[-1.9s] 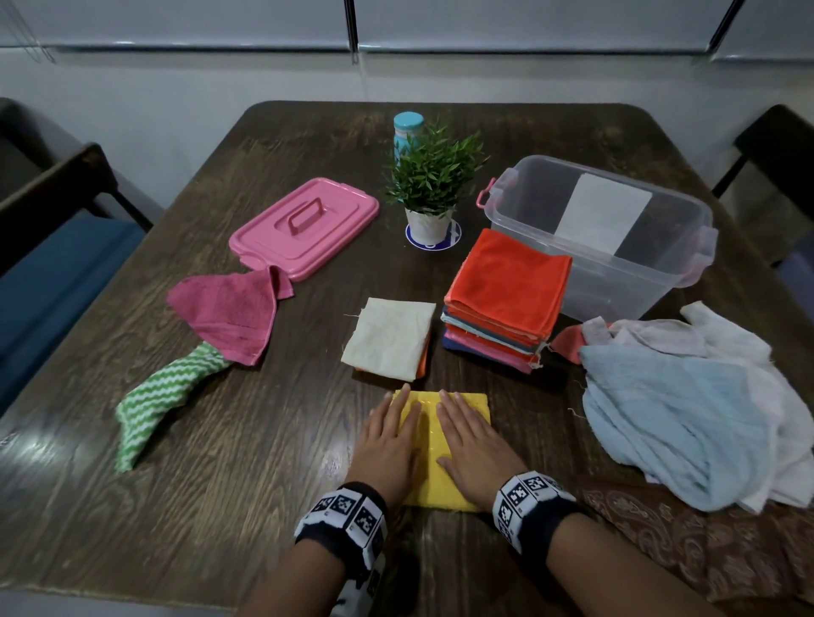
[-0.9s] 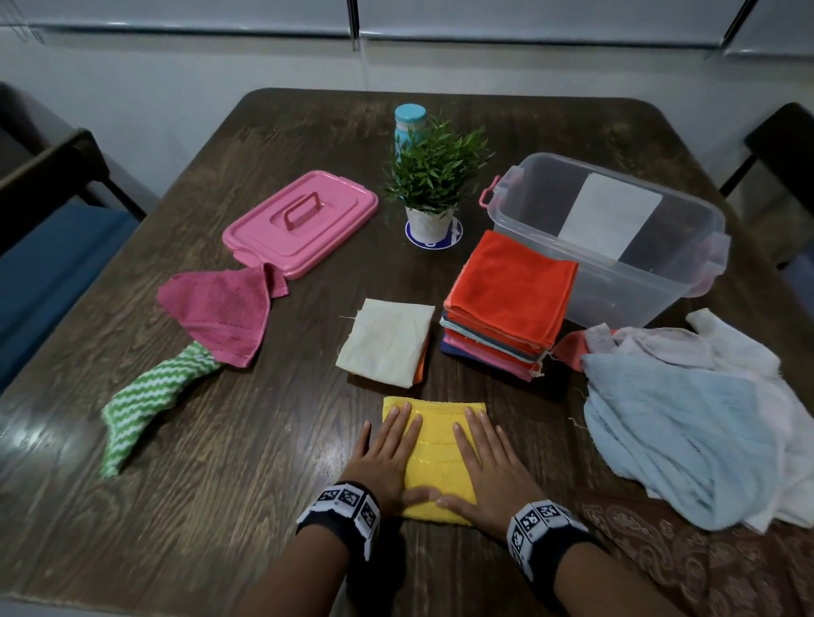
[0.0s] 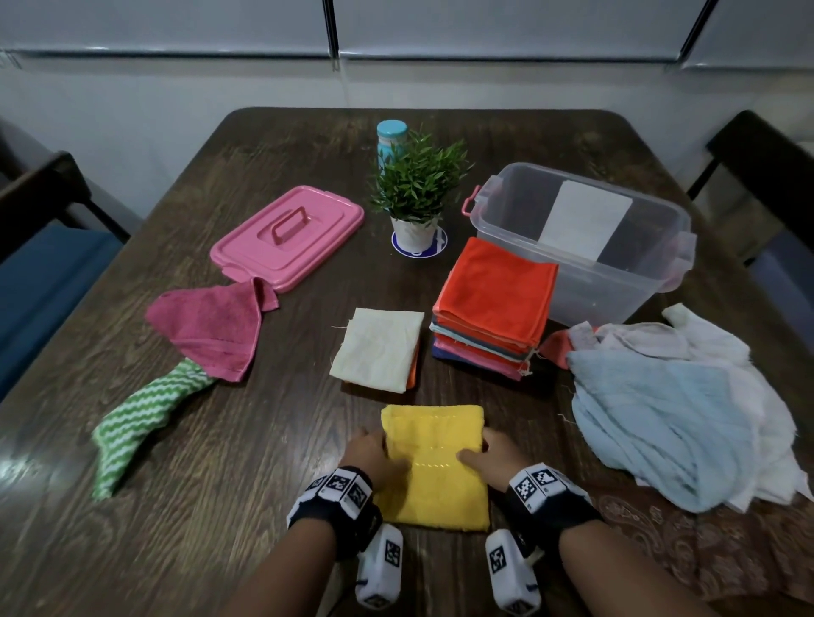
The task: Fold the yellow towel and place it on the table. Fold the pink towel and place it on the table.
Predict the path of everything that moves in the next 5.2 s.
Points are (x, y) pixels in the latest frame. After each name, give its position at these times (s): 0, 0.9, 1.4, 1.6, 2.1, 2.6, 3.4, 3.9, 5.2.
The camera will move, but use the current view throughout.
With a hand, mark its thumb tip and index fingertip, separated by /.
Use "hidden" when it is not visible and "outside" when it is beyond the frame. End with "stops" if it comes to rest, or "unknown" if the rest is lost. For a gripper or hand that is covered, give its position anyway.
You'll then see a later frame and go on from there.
yellow towel: (434, 464) (505, 283) (508, 278) (504, 277) stops
pink towel: (214, 323) (214, 323) (214, 323) (214, 323) (214, 323) (214, 323) (210, 320) (211, 313) (417, 348)
left hand: (408, 456)/(388, 435) (453, 269)/(460, 238) (455, 287)/(472, 254) (459, 287)/(471, 251) (466, 289)/(463, 261) (444, 289)/(432, 259) (262, 387)/(255, 367) (249, 300)/(248, 294) (326, 215)/(374, 221)
right hand: (457, 449)/(466, 440) (542, 250)/(540, 260) (554, 266)/(570, 253) (535, 263)/(544, 232) (486, 299)/(514, 268) (489, 290)/(512, 260) (401, 461)/(386, 450) (397, 397)/(389, 396) (497, 355)/(488, 362)

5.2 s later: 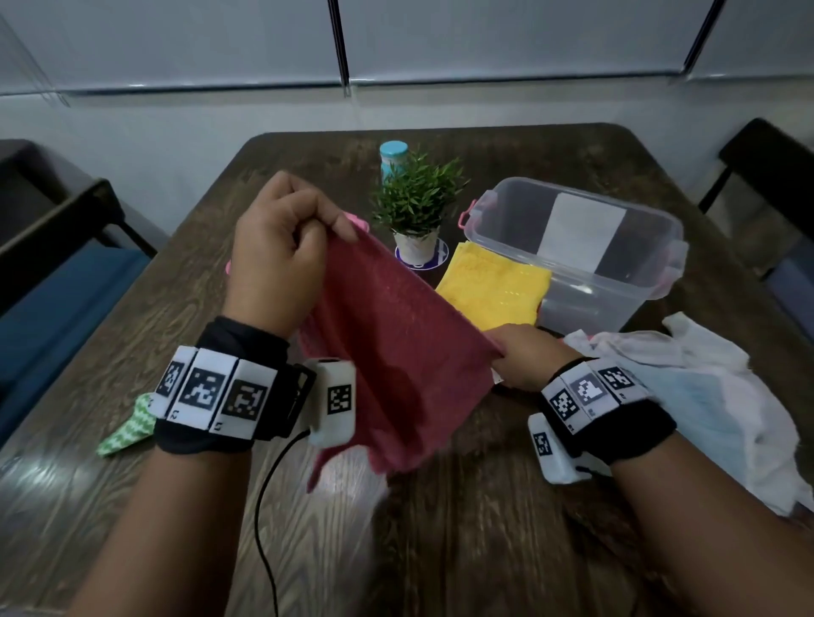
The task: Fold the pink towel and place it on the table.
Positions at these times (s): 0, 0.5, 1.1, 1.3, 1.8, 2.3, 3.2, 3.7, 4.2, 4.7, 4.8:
pink towel: (394, 350) (410, 330) (395, 348) (415, 381) (418, 471) (404, 439) (416, 451) (427, 456) stops
left hand: (305, 230)/(347, 235) (270, 281)/(301, 258) (280, 279)/(300, 264) (280, 282)/(302, 273) (327, 389)/(333, 388) (306, 363)/(305, 373) (322, 428)/(323, 435) (333, 418)/(346, 441) (337, 456)/(347, 432) (334, 457)/(337, 412) (336, 462)/(334, 415)
right hand: (479, 360)/(471, 367) (519, 301)/(521, 315) (513, 285)/(501, 291) (530, 284)/(518, 302) (514, 388)/(527, 408) (497, 384)/(493, 377) (505, 432)/(498, 438) (517, 415)/(509, 452) (521, 446)/(534, 438) (527, 445)/(531, 452) (529, 448)/(533, 457)

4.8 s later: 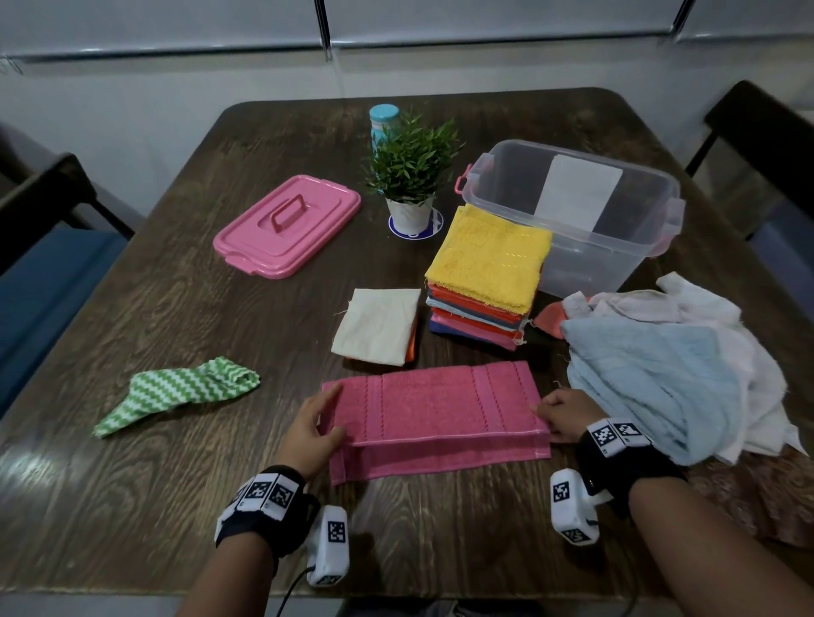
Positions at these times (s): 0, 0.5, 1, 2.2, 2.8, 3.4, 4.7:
left hand: (344, 429)/(339, 383) (350, 463)/(333, 402) (348, 469)/(334, 401) (363, 448)/(341, 381) (391, 457)/(377, 394) (442, 435)/(432, 385) (419, 459)/(384, 419)
right hand: (533, 407)/(537, 415) (541, 425)/(541, 426) (532, 429)/(544, 426) (535, 413)/(543, 376) (510, 436)/(511, 397) (428, 425)/(437, 381) (455, 466)/(476, 390)

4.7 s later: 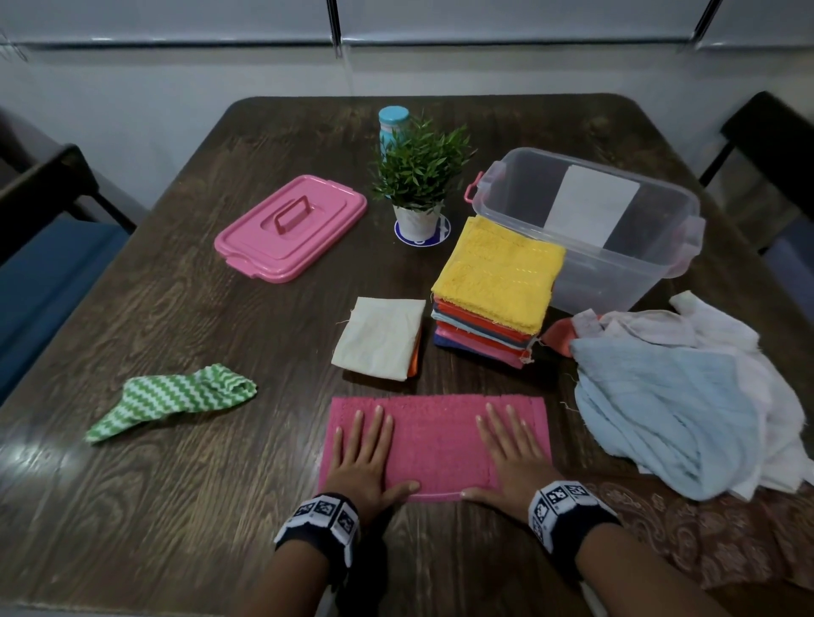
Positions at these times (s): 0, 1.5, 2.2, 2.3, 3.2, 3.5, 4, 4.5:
pink towel: (435, 445) (436, 451) (469, 448) (470, 448) (490, 447) (490, 450) (493, 446) (483, 448)
left hand: (418, 480)/(383, 433) (365, 422)/(351, 390) (430, 410)/(437, 369) (438, 407)/(447, 358) (445, 390)/(445, 381) (444, 388)/(445, 379) (486, 473)/(480, 416) (488, 451)/(473, 399)
right hand: (456, 491)/(480, 409) (471, 443)/(503, 395) (457, 410)/(450, 425) (453, 404)/(447, 424) (542, 413)/(542, 416) (537, 418)/(544, 425) (542, 414)/(552, 412) (501, 450)/(502, 411)

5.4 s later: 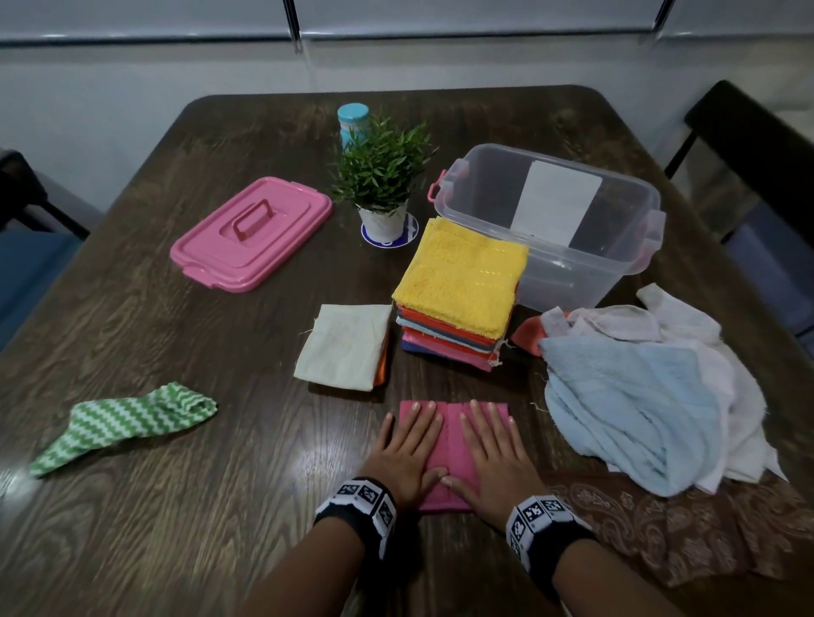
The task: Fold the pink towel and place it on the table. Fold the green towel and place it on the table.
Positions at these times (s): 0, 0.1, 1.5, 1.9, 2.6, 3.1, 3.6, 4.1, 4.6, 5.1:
pink towel: (453, 454) (453, 454) (462, 455) (487, 415) (476, 268) (467, 264) stops
green and white zigzag towel: (123, 421) (123, 421) (123, 421) (123, 421) (123, 421) (123, 421) (123, 421) (123, 421) (123, 421) (163, 417)
left hand: (444, 464)/(430, 423) (445, 462)/(432, 419) (437, 438)/(422, 434) (463, 396)/(462, 363) (423, 246)/(443, 226) (423, 261)/(435, 218) (434, 279)/(434, 245) (423, 274)/(416, 241) (229, 410)/(222, 399) (214, 405)/(209, 399)
right hand: (443, 472)/(469, 426) (443, 473)/(468, 427) (495, 439)/(524, 419) (519, 392)/(521, 391) (533, 244)/(538, 251) (512, 257)/(527, 251) (455, 283)/(479, 250) (445, 276)/(457, 248) (408, 486)/(397, 450) (396, 457)/(387, 434)

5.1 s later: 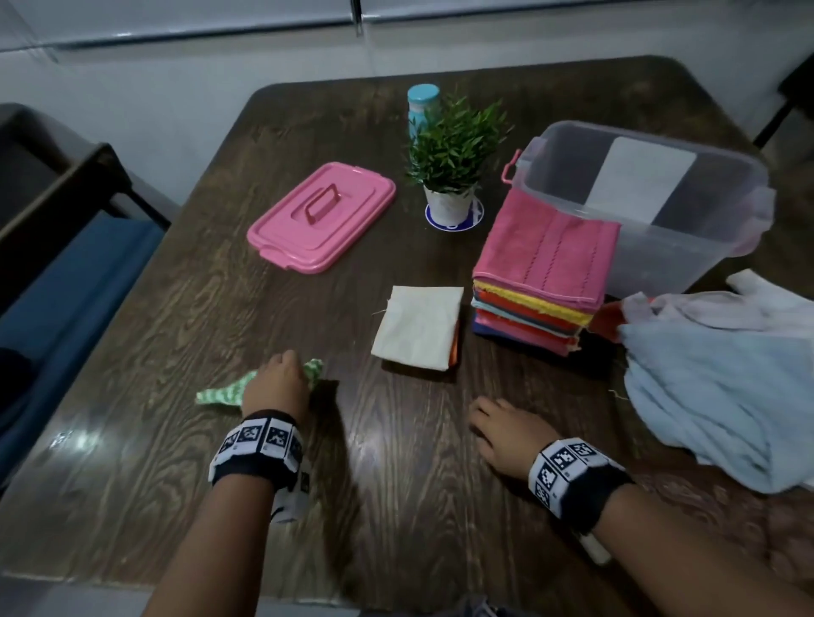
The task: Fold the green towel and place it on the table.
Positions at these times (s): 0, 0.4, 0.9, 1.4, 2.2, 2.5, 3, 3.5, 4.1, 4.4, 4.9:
green and white zigzag towel: (254, 385) (468, 401) (515, 365) (526, 385) (505, 384) (509, 330) (514, 362) (515, 394) (514, 458) (517, 455) (515, 451)
left hand: (301, 376)/(296, 370) (485, 351)/(469, 347) (496, 345)/(506, 315) (511, 345)/(482, 351) (482, 360)/(461, 343) (438, 328)/(426, 322) (438, 322)/(427, 316) (448, 427)/(447, 396) (444, 460)/(443, 454) (436, 433)/(436, 441) (438, 451)/(451, 449)
right hand: (473, 435)/(462, 412) (476, 374)/(474, 318) (549, 322)/(555, 326) (555, 315)/(561, 318) (556, 309)/(555, 321) (613, 284)/(617, 303) (613, 281)/(625, 283) (587, 390)/(584, 392) (567, 456)/(566, 456) (579, 437)/(585, 441) (578, 433)/(587, 435)

